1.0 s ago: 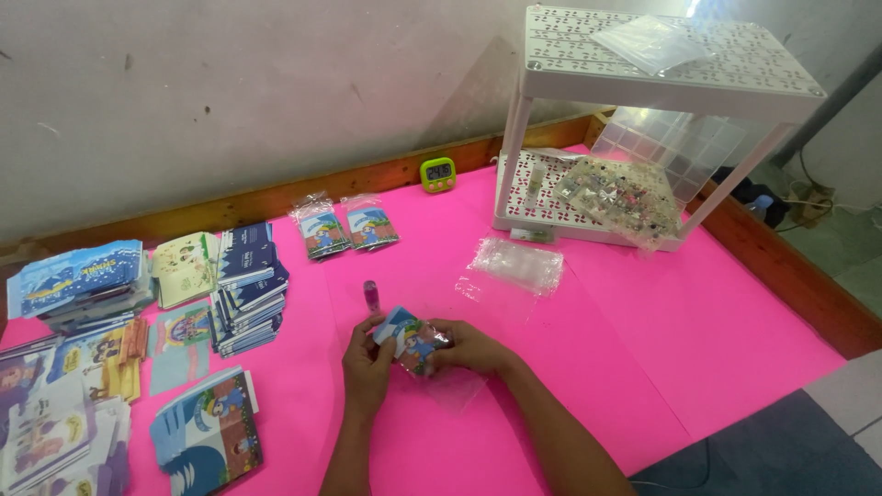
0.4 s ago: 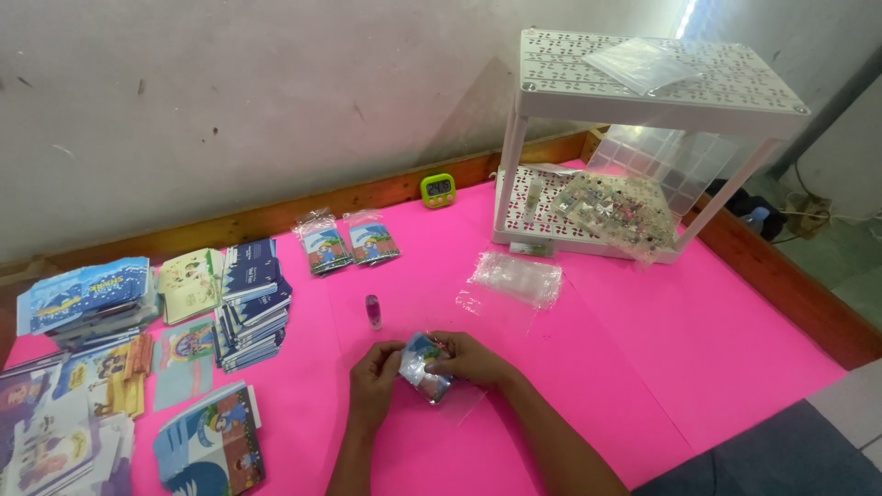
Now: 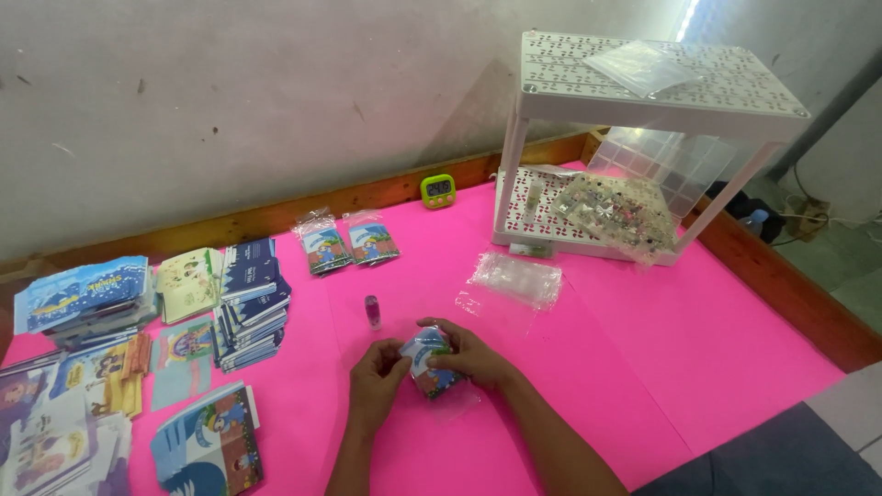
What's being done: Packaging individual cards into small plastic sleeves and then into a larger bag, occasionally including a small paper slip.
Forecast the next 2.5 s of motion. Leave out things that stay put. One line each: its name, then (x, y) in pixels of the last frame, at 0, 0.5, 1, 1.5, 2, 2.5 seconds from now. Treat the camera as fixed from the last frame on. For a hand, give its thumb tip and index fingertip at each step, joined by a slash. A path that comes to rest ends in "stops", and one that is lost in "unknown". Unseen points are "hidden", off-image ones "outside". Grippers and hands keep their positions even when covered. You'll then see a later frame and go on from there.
blue cartoon picture card: (430, 361) (431, 361) (427, 363) (436, 368) (423, 364) (431, 309)
small clear plastic sleeve: (440, 378) (432, 365) (427, 364) (436, 368) (423, 364) (431, 307)
right hand: (427, 362)/(415, 324) (432, 367)/(420, 325) (429, 368)/(414, 346) (431, 366)/(419, 352) (439, 355)/(437, 342) (448, 323)/(443, 313)

